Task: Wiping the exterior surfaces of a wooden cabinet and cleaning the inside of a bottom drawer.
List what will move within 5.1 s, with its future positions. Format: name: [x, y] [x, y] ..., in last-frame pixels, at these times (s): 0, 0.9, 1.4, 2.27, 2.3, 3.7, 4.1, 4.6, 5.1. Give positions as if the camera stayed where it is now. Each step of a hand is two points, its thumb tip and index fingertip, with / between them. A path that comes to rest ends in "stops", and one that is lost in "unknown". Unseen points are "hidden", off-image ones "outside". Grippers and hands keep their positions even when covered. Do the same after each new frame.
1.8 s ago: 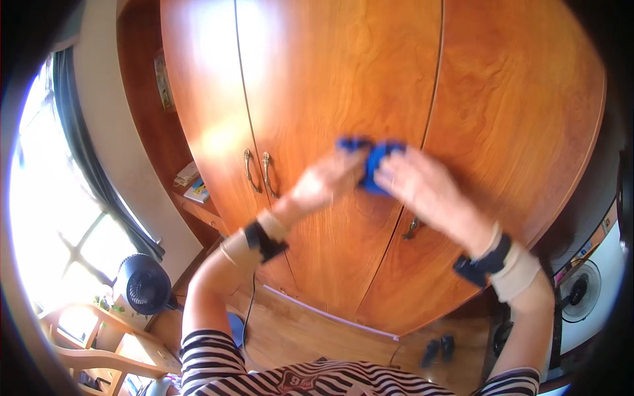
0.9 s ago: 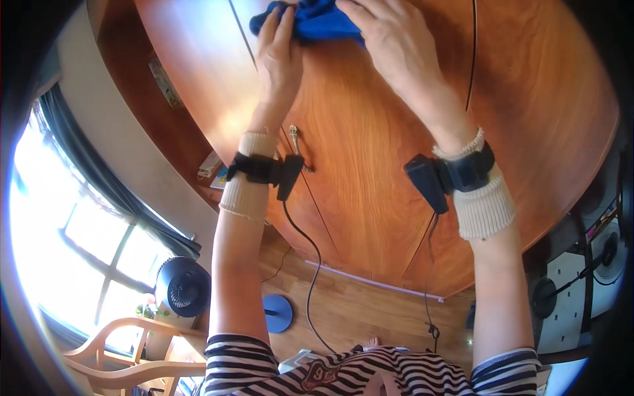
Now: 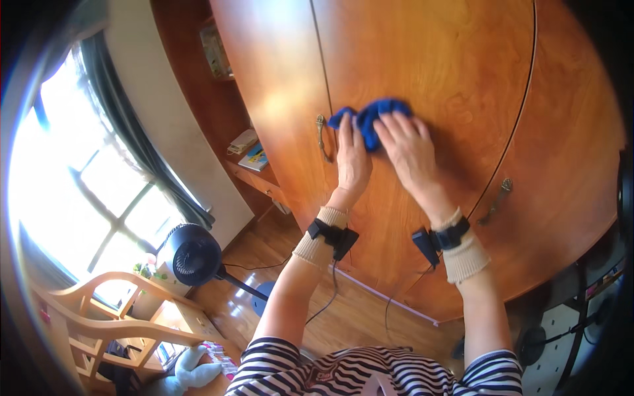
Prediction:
blue cleaning cloth: [369, 121] [339, 57] [304, 14] [293, 159] [296, 168] [326, 169] [371, 190] [351, 190] [348, 161]
left hand: [359, 141]/[351, 113] [325, 82]/[328, 61] [290, 33]/[288, 6] [282, 160]/[275, 141] [287, 174]/[279, 155] [319, 177]/[319, 156] [359, 206]/[365, 187] [345, 196]/[351, 172] [335, 174]/[339, 143]
right hand: [387, 139]/[380, 121] [357, 69]/[349, 50] [332, 29]/[318, 14] [300, 168]/[298, 154] [302, 181]/[300, 169] [333, 195]/[332, 183] [379, 211]/[378, 198] [357, 222]/[358, 208] [332, 191]/[339, 175]

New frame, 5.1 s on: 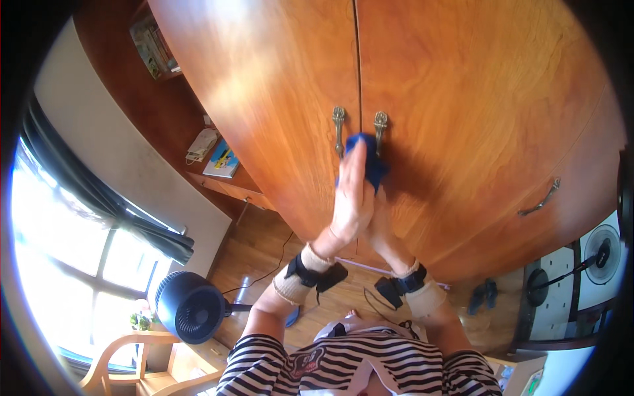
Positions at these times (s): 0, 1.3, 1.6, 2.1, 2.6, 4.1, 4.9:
blue cleaning cloth: [369, 161] [362, 204] [371, 237] [399, 228] [361, 200] [535, 209] [600, 145]
left hand: [358, 183]/[360, 142] [349, 213]/[356, 193] [358, 232]/[361, 221] [377, 232]/[378, 224] [351, 211]/[350, 199] [508, 208]/[551, 182] [591, 150]/[605, 126]
right hand: [351, 201]/[355, 179] [353, 230]/[351, 222] [376, 246]/[373, 238] [396, 240]/[392, 230] [370, 212]/[365, 202] [532, 216]/[548, 197] [601, 170]/[618, 153]

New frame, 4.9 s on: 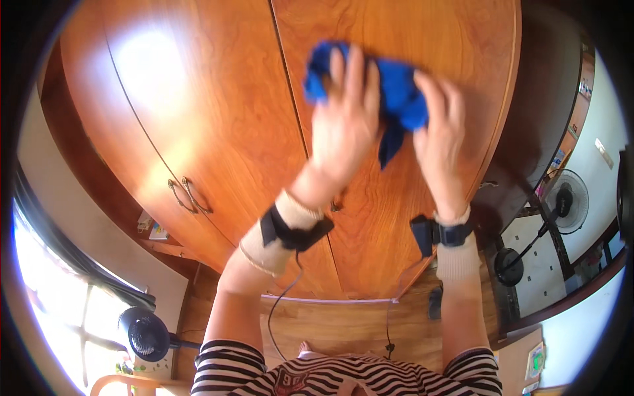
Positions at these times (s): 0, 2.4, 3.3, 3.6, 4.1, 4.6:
blue cleaning cloth: [381, 91] [237, 30] [293, 209] [289, 212] [297, 234] [302, 123]
left hand: [369, 106]/[372, 66] [221, 60]/[228, 23] [286, 222]/[292, 203] [277, 220]/[280, 205] [281, 244]/[288, 230] [289, 151]/[297, 127]
right hand: [422, 115]/[418, 76] [251, 20]/[235, 2] [309, 216]/[302, 201] [304, 218]/[294, 202] [309, 239]/[300, 227] [331, 131]/[315, 106]

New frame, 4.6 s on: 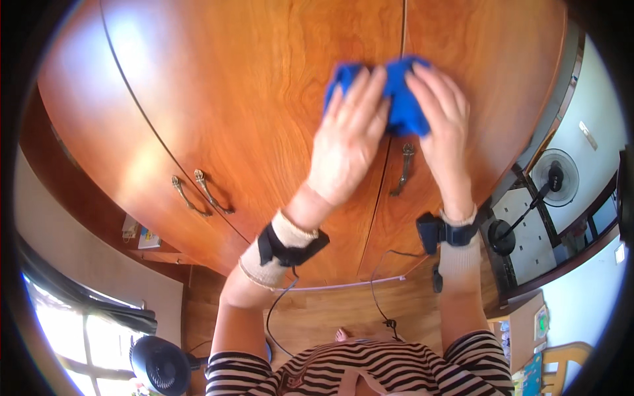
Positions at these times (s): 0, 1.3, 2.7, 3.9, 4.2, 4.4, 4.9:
blue cleaning cloth: [390, 97] [503, 135] [450, 255] [479, 208] [465, 225] [481, 195] [474, 218]
left hand: [371, 130]/[386, 102] [492, 163]/[497, 142] [439, 245]/[444, 239] [480, 235]/[482, 215] [464, 240]/[462, 230] [475, 222]/[473, 211] [460, 236]/[455, 228]
right hand: [419, 111]/[411, 81] [505, 150]/[512, 134] [460, 245]/[456, 241] [477, 207]/[481, 192] [463, 226]/[466, 208] [481, 201]/[489, 178] [483, 208]/[491, 188]

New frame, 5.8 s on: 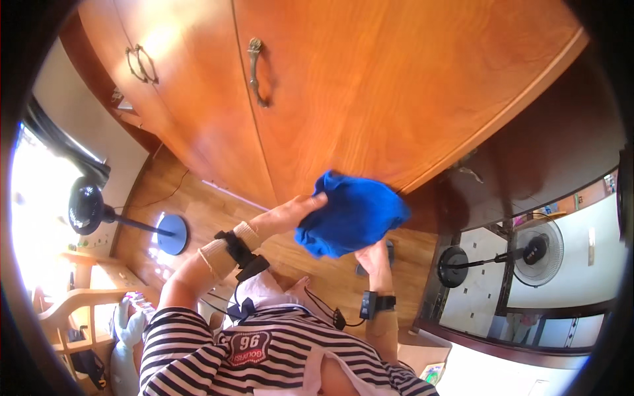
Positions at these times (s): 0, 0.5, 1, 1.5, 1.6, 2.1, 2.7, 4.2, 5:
blue cleaning cloth: [350, 214] [333, 239] [323, 233] [276, 232] [266, 234] [262, 204] [212, 44] [217, 118] [132, 2]
left hand: [321, 198]/[329, 195] [305, 211]/[305, 203] [276, 216]/[280, 210] [274, 214]/[282, 224] [267, 226]/[275, 223] [241, 197]/[250, 187] [218, 85]/[217, 58] [225, 143]/[215, 118] [143, 7]/outside
right hand: [379, 218]/[362, 211] [376, 232]/[376, 231] [368, 243]/[375, 241] [287, 229]/[286, 223] [280, 225]/[278, 218] [272, 217]/[285, 201] [223, 72]/[219, 50] [220, 131]/[215, 120] [133, 18]/[135, 0]

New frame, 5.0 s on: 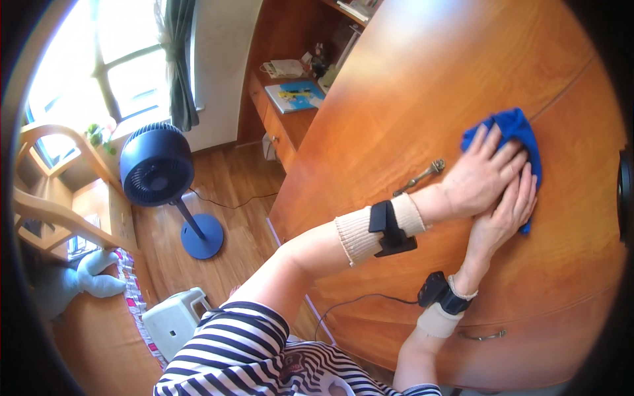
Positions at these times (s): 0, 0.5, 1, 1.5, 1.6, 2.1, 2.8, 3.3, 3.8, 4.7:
blue cleaning cloth: [510, 153] [354, 169] [360, 125] [345, 153] [366, 101] [493, 77] [541, 40] [520, 185] [526, 196] [431, 281]
left hand: [508, 184]/[522, 156] [354, 185]/[353, 164] [373, 141]/[358, 109] [364, 165]/[339, 143] [386, 124]/[361, 84] [479, 111]/[511, 74] [540, 58]/[553, 23] [474, 206]/[526, 218] [488, 227]/[541, 220] [417, 288]/[431, 296]
right hand: [498, 180]/[516, 166] [352, 186]/[355, 168] [434, 167]/[446, 147] [439, 184]/[460, 157] [426, 181]/[445, 153] [518, 225]/[538, 213] [511, 234]/[530, 225] [520, 250]/[531, 240] [507, 257]/[524, 253] [455, 339]/[468, 334]

